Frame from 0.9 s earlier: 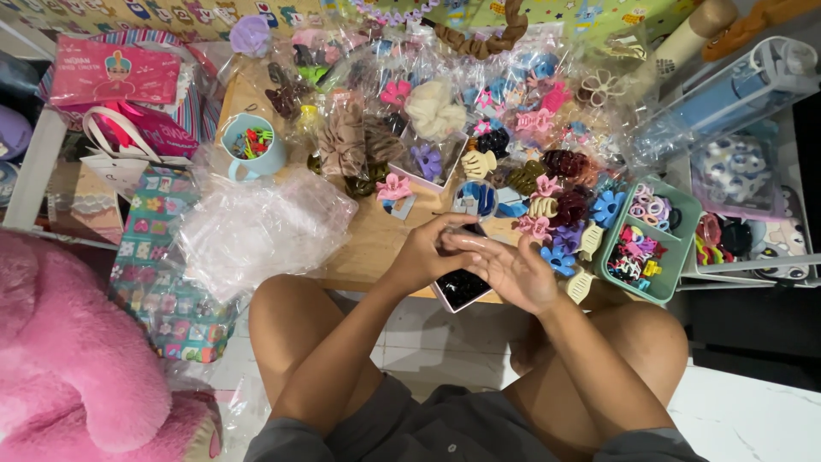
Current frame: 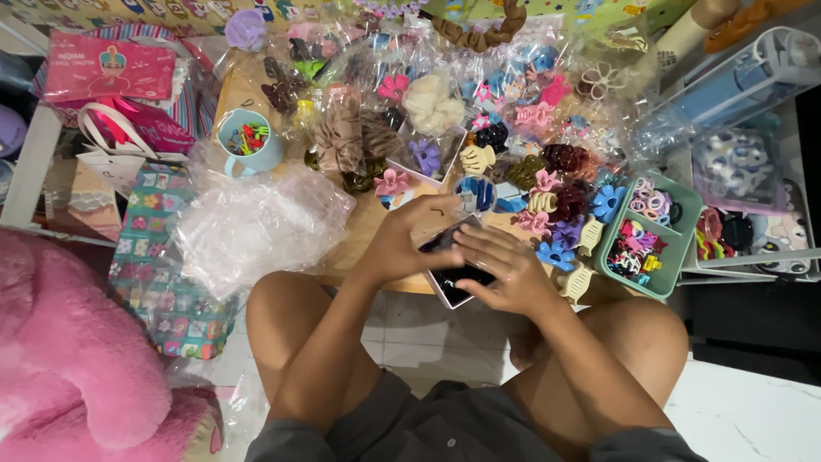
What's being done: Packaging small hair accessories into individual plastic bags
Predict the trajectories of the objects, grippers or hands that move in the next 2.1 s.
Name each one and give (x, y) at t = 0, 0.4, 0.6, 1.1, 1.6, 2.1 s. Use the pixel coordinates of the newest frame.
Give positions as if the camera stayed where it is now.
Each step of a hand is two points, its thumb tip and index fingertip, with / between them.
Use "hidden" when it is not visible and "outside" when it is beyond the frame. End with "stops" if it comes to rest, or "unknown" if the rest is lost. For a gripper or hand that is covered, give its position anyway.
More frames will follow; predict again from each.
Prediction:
small clear plastic bag: (464, 231) (464, 271) (465, 271) (436, 217) (415, 199) (420, 202)
left hand: (461, 261)/(460, 197) (453, 291)/(480, 231) (445, 282)/(473, 231) (451, 243)/(443, 189) (441, 215)/(423, 181) (444, 217)/(427, 182)
right hand: (454, 285)/(451, 252) (447, 300)/(441, 279) (446, 299)/(442, 276) (477, 248)/(476, 234) (451, 272)/(449, 251) (450, 272)/(448, 253)

